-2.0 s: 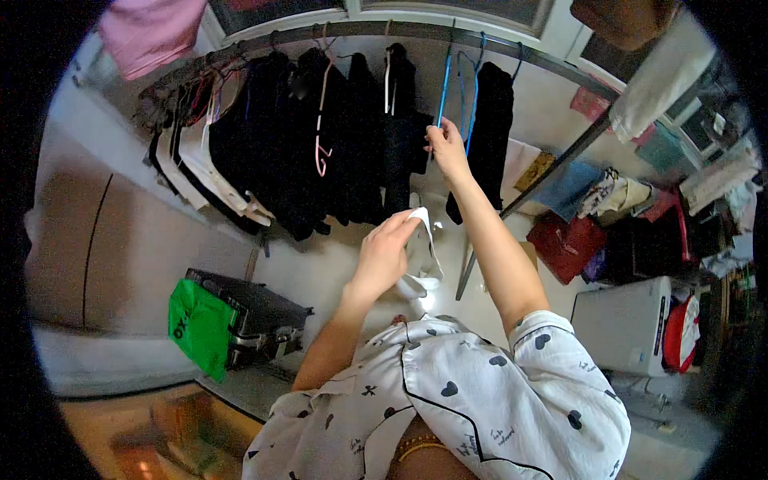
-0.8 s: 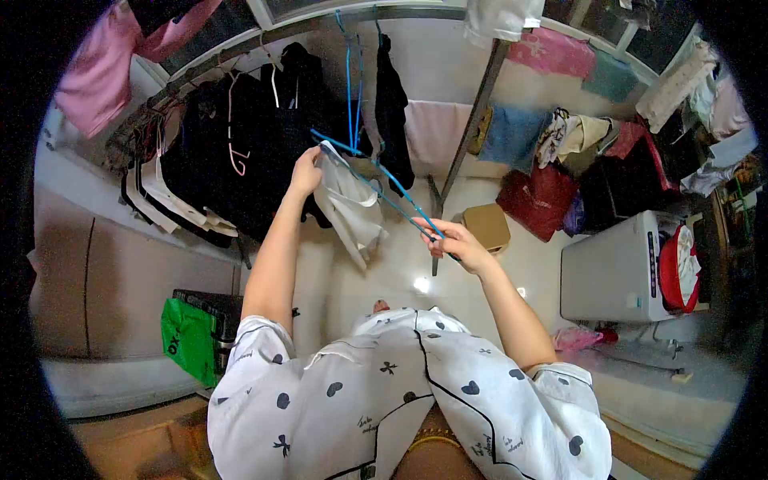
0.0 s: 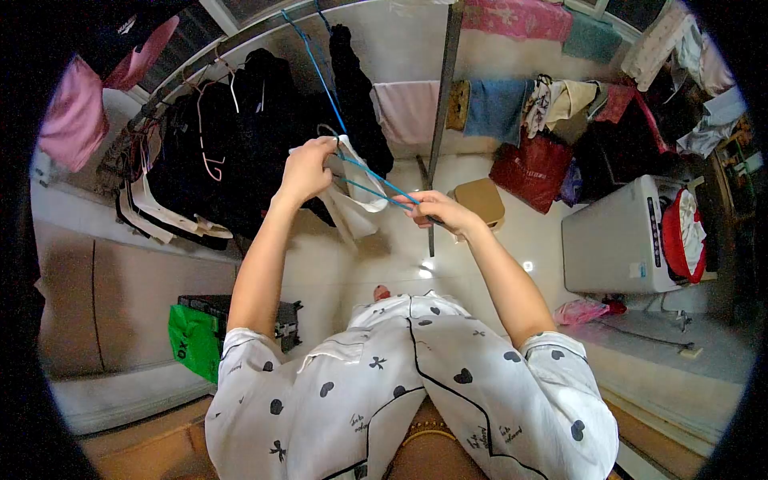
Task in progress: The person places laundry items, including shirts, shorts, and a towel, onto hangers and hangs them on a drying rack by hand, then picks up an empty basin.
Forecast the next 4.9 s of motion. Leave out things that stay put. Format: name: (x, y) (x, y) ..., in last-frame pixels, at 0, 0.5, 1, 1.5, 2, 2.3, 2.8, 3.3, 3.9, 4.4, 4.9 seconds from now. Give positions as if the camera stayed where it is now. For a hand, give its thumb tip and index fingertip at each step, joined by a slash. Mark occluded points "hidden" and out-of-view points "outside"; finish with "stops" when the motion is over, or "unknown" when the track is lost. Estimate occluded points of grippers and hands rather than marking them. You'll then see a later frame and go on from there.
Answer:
white T-shirt: (352, 199) (359, 216) (357, 231) (365, 221) (357, 238) (355, 239) (388, 215) (393, 200) (402, 215) (406, 222) (393, 216)
blue hanger with dark hook: (364, 176) (368, 160) (366, 189) (351, 192) (365, 194) (365, 191) (402, 156) (434, 144) (420, 160) (405, 164) (392, 150)
left hand: (324, 165)/(336, 144) (334, 164)/(347, 150) (326, 190)/(339, 171) (318, 204)/(325, 179) (346, 200)/(354, 182) (341, 197)/(347, 184) (312, 208)/(300, 168) (276, 179)/(273, 175) (279, 173)/(278, 162) (365, 172)/(371, 166) (352, 163)/(356, 159)
right hand: (413, 214)/(394, 203) (421, 186)/(410, 189) (412, 199)/(406, 197) (424, 175)/(423, 177) (402, 195)/(397, 183) (421, 186)/(414, 172) (463, 168)/(458, 158) (494, 165)/(492, 153) (486, 176)/(484, 166) (474, 177)/(474, 171) (485, 168)/(482, 129)

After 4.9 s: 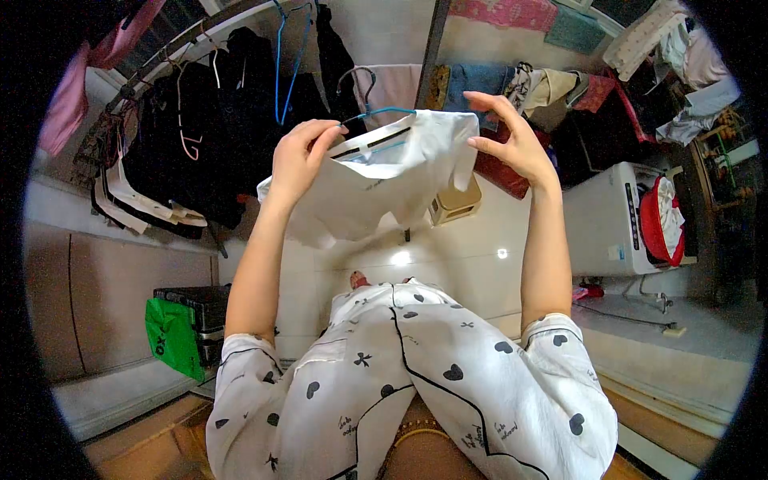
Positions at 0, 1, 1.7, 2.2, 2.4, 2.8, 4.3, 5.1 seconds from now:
white T-shirt: (378, 186) (395, 195) (451, 215) (429, 171) (407, 129) (377, 92) (372, 86) (367, 85)
blue hanger with dark hook: (378, 120) (403, 146) (444, 171) (425, 104) (399, 61) (365, 4) (356, 13) hidden
black garment on a hanger: (336, 70) (336, 70) (336, 70) (334, 76) (328, 71) (308, 67) (318, 72) (316, 69)
left hand: (337, 132)/(341, 129) (362, 145)/(364, 143) (327, 89)/(322, 72) (337, 42)/(307, 17) (329, 34)/(310, 3) (304, 38)/(298, 5) (307, 52)/(293, 21) (521, 143)/(539, 111)
right hand: (472, 137)/(470, 99) (455, 172)/(445, 162) (486, 199)/(480, 193) (441, 133)/(442, 133) (409, 97)/(407, 90) (367, 36)/(365, 30) (359, 65)/(371, 38) (530, 153)/(543, 132)

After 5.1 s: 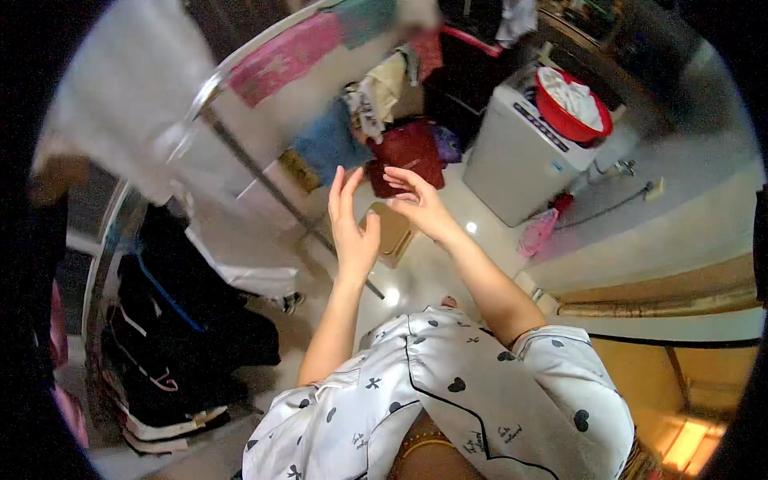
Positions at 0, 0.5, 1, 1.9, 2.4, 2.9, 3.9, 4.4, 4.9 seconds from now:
white shorts: (574, 100) (574, 100) (574, 100) (573, 104) (581, 102) (602, 76) (471, 172) (413, 259) (415, 292)
left hand: (371, 213)/(361, 172) (537, 163)/(550, 146) (560, 122)/(571, 116) (582, 126)/(582, 117) (585, 125)/(584, 119) (574, 102)/(569, 98) (465, 155)/(447, 153) (396, 298)/(368, 303) (422, 365)/(401, 355)
right hand: (389, 205)/(388, 171) (560, 164)/(560, 145) (583, 128)/(587, 119) (580, 115)/(597, 110) (603, 106)/(603, 106) (624, 81)/(614, 77) (521, 117)/(483, 118) (419, 204)/(405, 210) (381, 218)/(373, 234)

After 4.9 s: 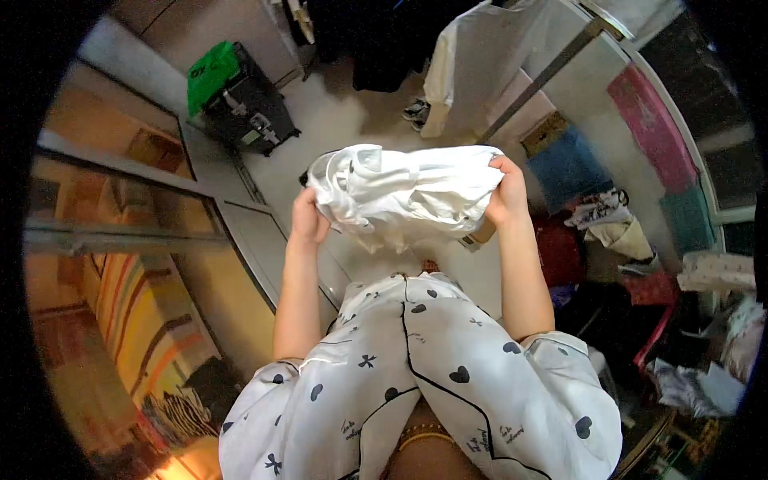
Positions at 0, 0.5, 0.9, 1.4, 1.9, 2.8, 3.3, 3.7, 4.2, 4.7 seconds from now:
white shorts: (402, 194) (380, 203) (350, 227) (341, 250) (342, 233) (243, 174) (342, 257) (329, 245) (219, 141) (339, 257)
left hand: (321, 184)/(337, 167) (290, 213)/(314, 187) (255, 245)/(257, 209) (301, 259)/(271, 246) (301, 264)/(303, 267) (168, 230)/(160, 212) (263, 270)/(267, 266) (252, 267)/(259, 260) (185, 236)/(176, 218) (260, 261)/(263, 256)
right hand: (488, 162)/(470, 152) (445, 146)/(449, 143) (394, 188)/(404, 181) (367, 196)/(366, 190) (336, 179)/(326, 177) (369, 74)/(346, 50) (411, 179)/(403, 177) (408, 169)/(398, 168) (372, 113)/(353, 83) (408, 172)/(404, 170)

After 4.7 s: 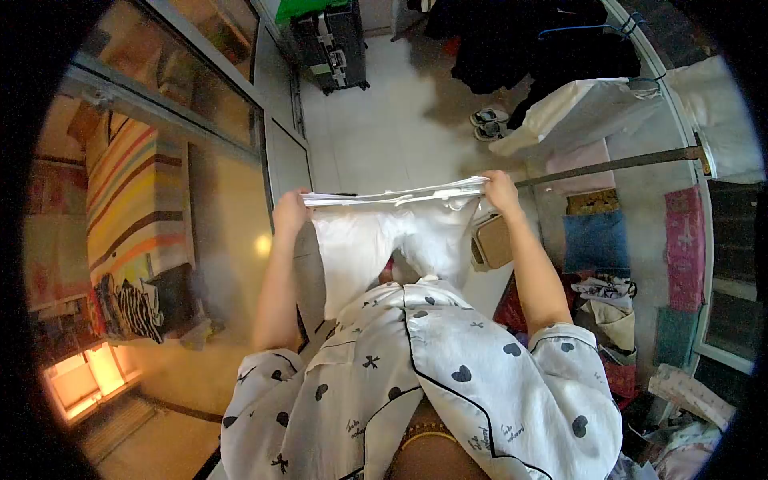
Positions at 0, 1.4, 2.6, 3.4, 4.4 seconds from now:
white shorts: (394, 234) (388, 230) (375, 160) (378, 222) (389, 152)
left hand: (302, 200)/(307, 196) (328, 209)/(332, 213) (311, 144)/(305, 134) (320, 164)/(328, 152) (334, 183)/(345, 168)
right hand: (485, 184)/(480, 179) (454, 183)/(451, 186) (443, 127)/(433, 113) (439, 158)/(432, 151) (451, 189)/(442, 184)

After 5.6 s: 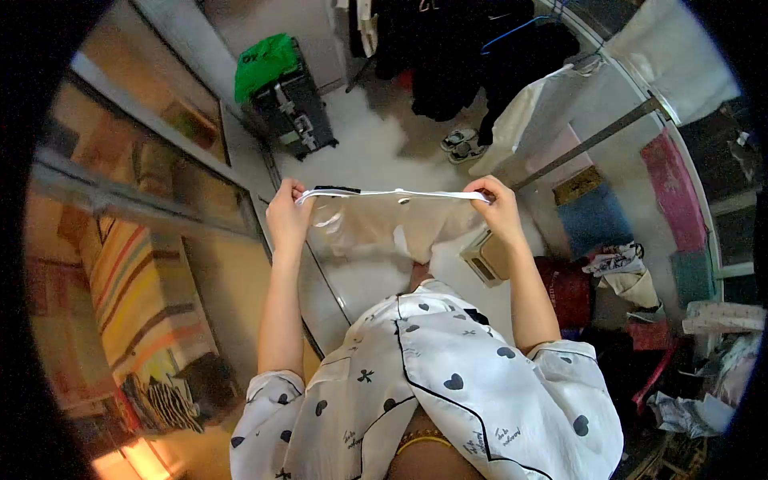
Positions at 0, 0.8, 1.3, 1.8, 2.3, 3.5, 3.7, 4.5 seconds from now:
all-blue hanger: (514, 32) (514, 32) (522, 28) (527, 19) (491, 4) (480, 91) (486, 95) (490, 56)
white shorts: (396, 218) (443, 100) (450, 57) (436, 46) (418, 41) (422, 87) (422, 91) (439, 53)
left hand: (311, 193)/(299, 191) (421, 75)/(412, 68) (441, 35)/(434, 22) (437, 30)/(438, 19) (428, 20)/(428, 10) (423, 46)/(428, 35) (424, 47)/(434, 39) (429, 60)/(423, 40)
right hand: (473, 201)/(470, 192) (489, 62)/(495, 45) (499, 27)/(530, 35) (529, 8)/(526, 7) (488, 15)/(486, 19) (521, 94)/(500, 104) (524, 90)/(505, 100) (520, 58)/(505, 66)

